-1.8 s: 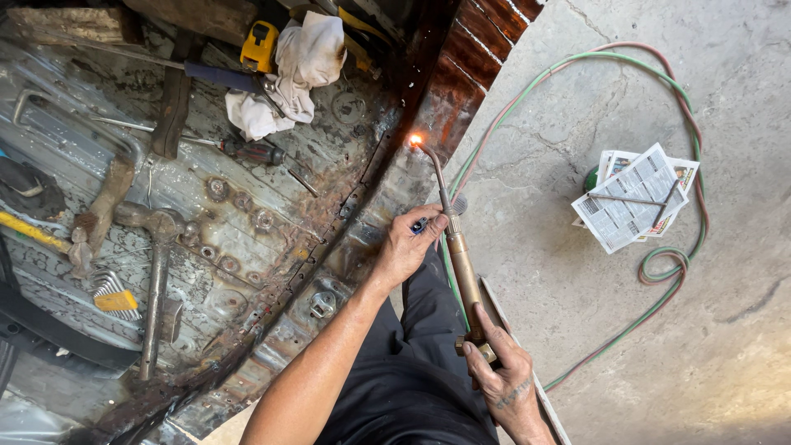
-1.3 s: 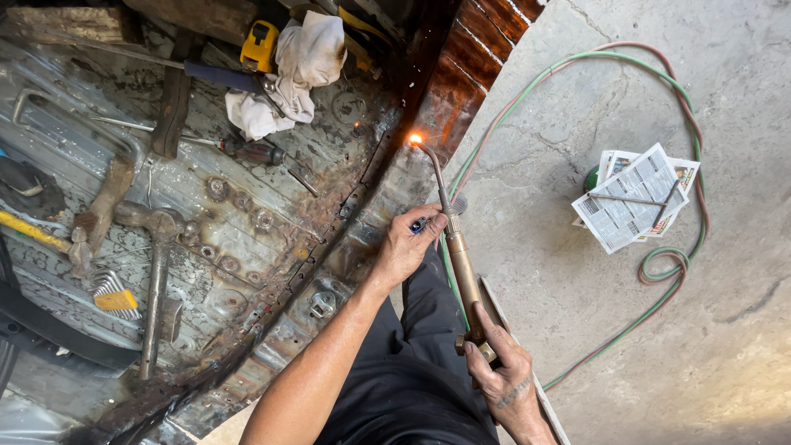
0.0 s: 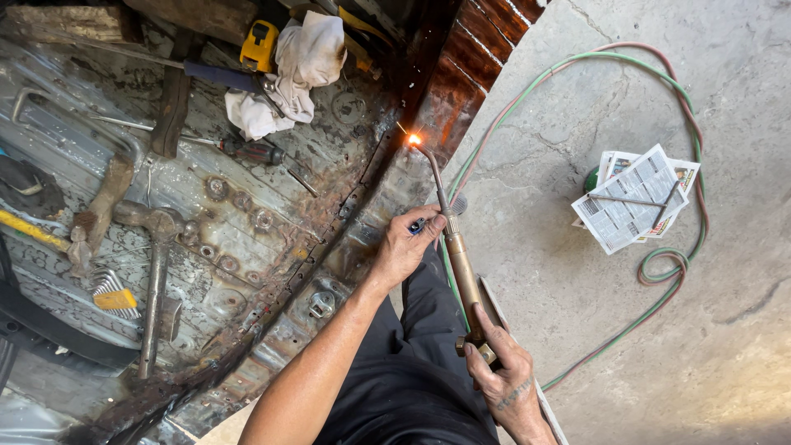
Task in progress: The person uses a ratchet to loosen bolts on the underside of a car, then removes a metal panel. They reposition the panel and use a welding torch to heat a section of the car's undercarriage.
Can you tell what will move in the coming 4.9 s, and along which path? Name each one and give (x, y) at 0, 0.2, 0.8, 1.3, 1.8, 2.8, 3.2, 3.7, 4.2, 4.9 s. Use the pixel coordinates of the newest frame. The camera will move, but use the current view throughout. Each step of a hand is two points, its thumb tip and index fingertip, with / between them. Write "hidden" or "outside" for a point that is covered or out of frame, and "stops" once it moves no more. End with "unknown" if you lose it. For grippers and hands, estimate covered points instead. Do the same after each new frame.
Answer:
left hand: (443, 221)/(444, 214) (442, 221)/(443, 214) (442, 219)/(443, 214) (443, 219)/(443, 213) (443, 218)/(443, 213) (397, 225)/(391, 221) (412, 257)/(413, 252) (449, 225)/(450, 226) stops

